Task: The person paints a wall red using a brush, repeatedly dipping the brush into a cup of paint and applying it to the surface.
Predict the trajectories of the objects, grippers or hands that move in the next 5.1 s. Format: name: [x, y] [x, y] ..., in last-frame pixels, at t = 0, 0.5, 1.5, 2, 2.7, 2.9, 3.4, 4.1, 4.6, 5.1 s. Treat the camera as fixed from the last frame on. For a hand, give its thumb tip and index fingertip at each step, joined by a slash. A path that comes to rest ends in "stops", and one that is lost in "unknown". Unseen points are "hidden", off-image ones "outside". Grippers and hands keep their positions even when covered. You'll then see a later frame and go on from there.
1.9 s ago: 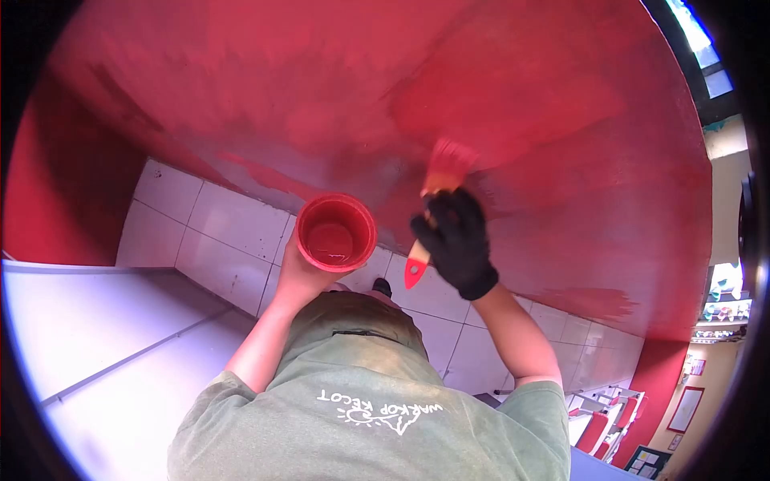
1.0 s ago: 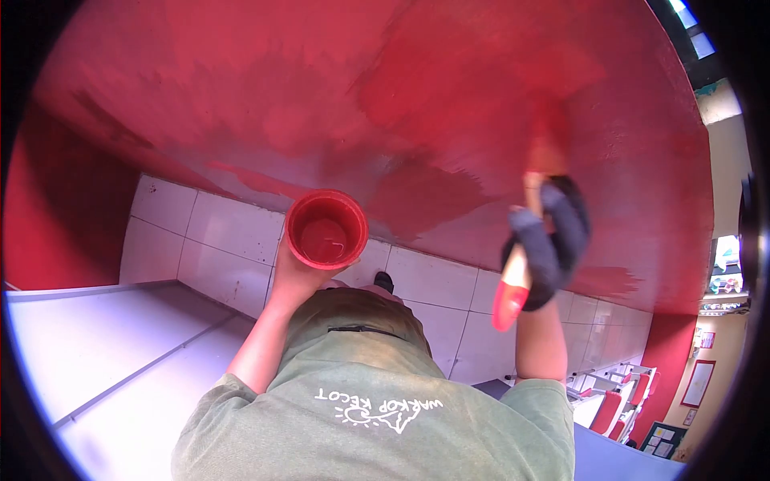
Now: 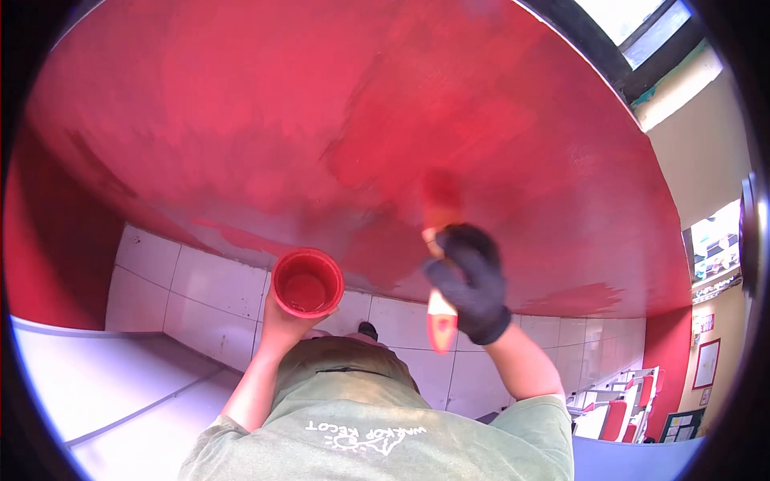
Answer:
red paint cup: [307, 284] [305, 283] [303, 282] [294, 280] [306, 276] [315, 274] [352, 289] [410, 341] [414, 335] [412, 360]
paintbrush with red-tipped wooden handle: [440, 259] [397, 254] [419, 208] [475, 203] [518, 240] [408, 260] [568, 251] [597, 264] [455, 289] [486, 356]
right hand: [435, 273]/[429, 264] [403, 267]/[387, 256] [405, 219]/[401, 212] [442, 195]/[458, 179] [492, 245]/[501, 232] [408, 277]/[402, 268] [558, 254]/[572, 245] [580, 261]/[592, 262] [453, 293]/[451, 286] [484, 356]/[486, 353]

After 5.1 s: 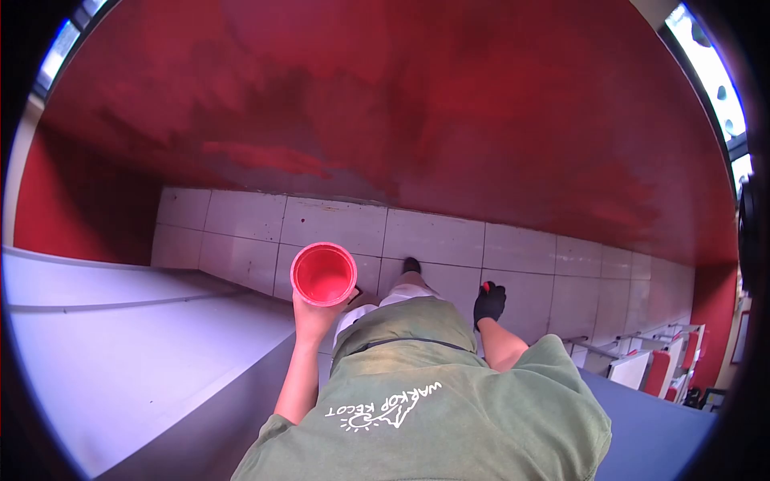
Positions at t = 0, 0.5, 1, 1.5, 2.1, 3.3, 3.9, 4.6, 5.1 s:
red paint cup: [324, 274] [422, 298] [488, 302] [462, 309] [405, 338] [421, 336] [439, 338] [440, 338] [447, 343]
paintbrush with red-tipped wooden handle: [486, 289] [503, 276] [533, 320] [516, 318] [509, 326] [509, 336] [510, 342] stops
left hand: [356, 293]/[329, 268] [450, 317]/[430, 292] [505, 320]/[500, 301] [476, 332]/[471, 303] [430, 360]/[418, 330] [442, 362]/[431, 328] [457, 359]/[449, 331] [458, 359]/[452, 333] [463, 364]/[457, 337]
right hand: [483, 288]/[487, 285] [498, 276]/[502, 271] [528, 318]/[529, 320] [511, 316]/[515, 317] [504, 327]/[508, 327] [505, 335]/[510, 337] [507, 340]/[511, 339] stops

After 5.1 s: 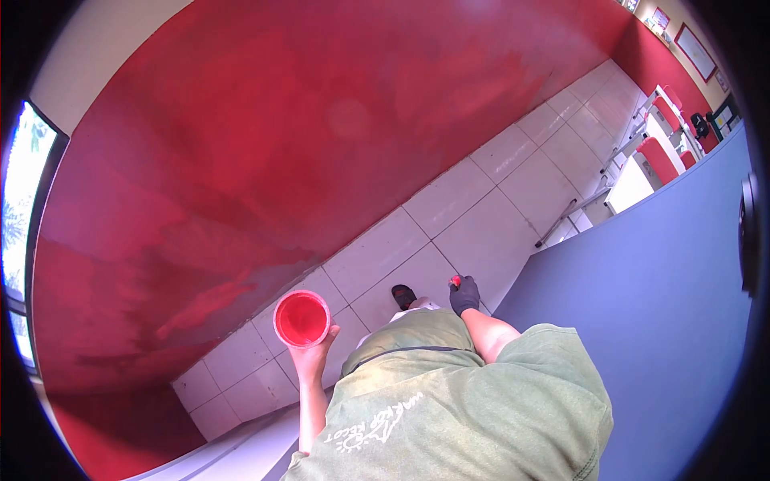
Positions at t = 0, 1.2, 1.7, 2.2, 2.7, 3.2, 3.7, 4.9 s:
red paint cup: [302, 319] [337, 307] [332, 307] [344, 270] [357, 235] [372, 201] [366, 154] [353, 134]
paintbrush with red-tipped wooden handle: [456, 281] [330, 303] [317, 295] [332, 262] [391, 186] [415, 162] [408, 124] [425, 122]
left hand: [339, 326]/[311, 309] [363, 321]/[325, 288] [360, 320]/[316, 285] unknown
right hand: [451, 285]/[455, 279] [317, 310]/[322, 296] [306, 306]/[314, 296] [322, 272]/[330, 264] [387, 172]/[387, 177] [408, 162]/[410, 160] [406, 118]/[408, 124] [425, 119]/[424, 121]

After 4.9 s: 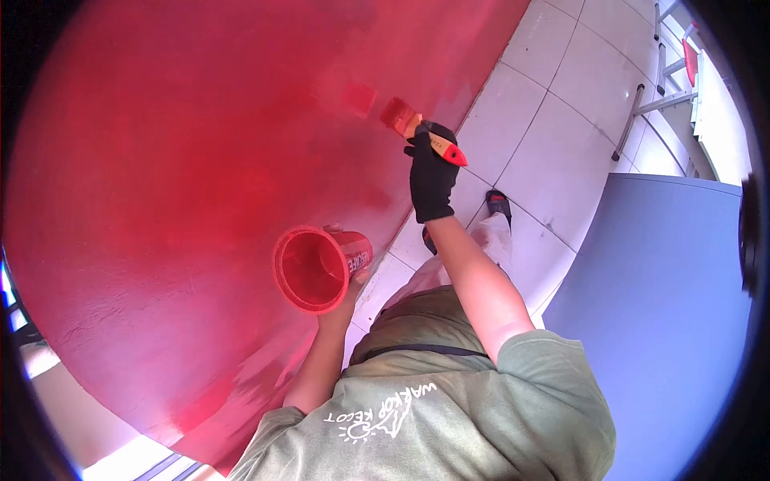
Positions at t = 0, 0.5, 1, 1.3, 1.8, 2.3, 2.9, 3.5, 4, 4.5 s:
red paint cup: [319, 266] [327, 272] [336, 282] [367, 295] [427, 263] [509, 212] [513, 240] [513, 236] [510, 229] [509, 222]
paintbrush with red-tipped wooden handle: [422, 131] [410, 135] [416, 157] [396, 145] [399, 112] [385, 98] [400, 130] [398, 155] [395, 83] [412, 67]
left hand: [364, 270]/[320, 232] [371, 273]/[330, 238] [393, 270]/[333, 245] [422, 279]/[365, 263] [470, 256]/[402, 252] [535, 195]/[487, 209] [538, 225]/[491, 238] [539, 222]/[492, 237] [537, 214]/[492, 226] [538, 210]/[488, 220]
right hand: [418, 128]/[420, 124] [408, 130]/[410, 126] [416, 164]/[410, 158] [414, 150]/[392, 149] [409, 132]/[390, 122] [390, 109]/[368, 119] [408, 135]/[391, 142] [409, 145]/[397, 156] [397, 88]/[378, 97] [415, 76]/[395, 84]

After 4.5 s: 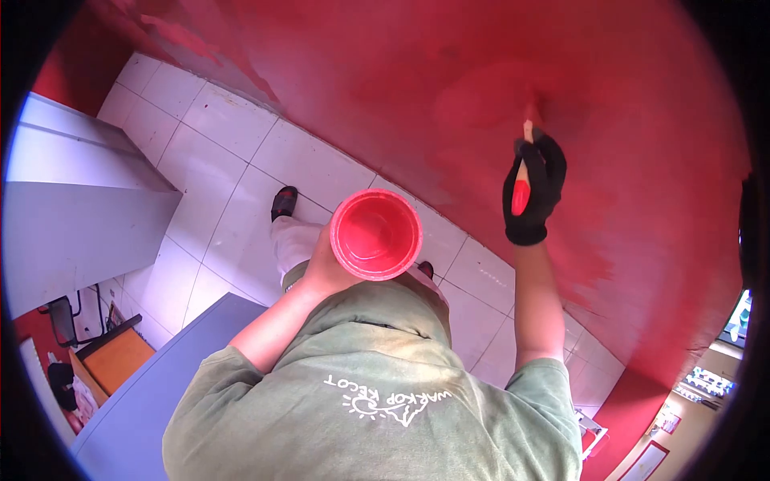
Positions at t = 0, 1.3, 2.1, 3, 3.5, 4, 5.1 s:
red paint cup: [375, 234] [392, 233] [402, 230] [404, 224] [405, 217] [425, 209] hidden
paintbrush with red-tipped wooden handle: [527, 153] [594, 169] [590, 173] [466, 153] [490, 172] [560, 202] [476, 216]
left hand: [391, 265]/[376, 211] [405, 264]/[389, 204] [414, 262]/[398, 199] [415, 255]/[399, 191] [418, 251]/[407, 191] [433, 245]/[428, 182] unknown
right hand: [516, 153]/[516, 135] [587, 161]/[591, 152] [583, 162]/[587, 154] [467, 162]/[462, 146] [484, 175]/[485, 162] [562, 199]/[566, 191] [456, 215]/[464, 209]

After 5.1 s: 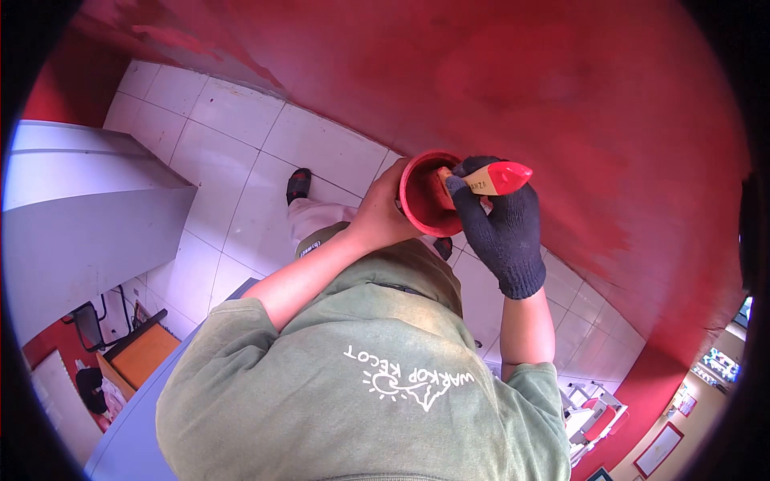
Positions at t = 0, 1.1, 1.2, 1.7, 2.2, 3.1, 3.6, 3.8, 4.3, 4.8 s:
red paint cup: hidden [463, 198] [478, 204] [491, 219] [532, 218] [528, 213] [525, 211] [519, 207] [498, 220] [493, 233]
paintbrush with red-tipped wooden handle: [473, 184] [530, 212] [541, 218] [545, 227] [568, 229] [575, 233] [583, 221] [596, 215] [615, 205] [569, 182]
right hand: [451, 184]/[460, 178] [549, 204]/[536, 203] [559, 212]/[545, 210] [565, 224]/[548, 221] [592, 233]/[572, 224] [599, 233]/[580, 224] [602, 232]/[593, 219] [599, 221]/[601, 212] [606, 205]/[612, 205] [562, 191]/[569, 177]

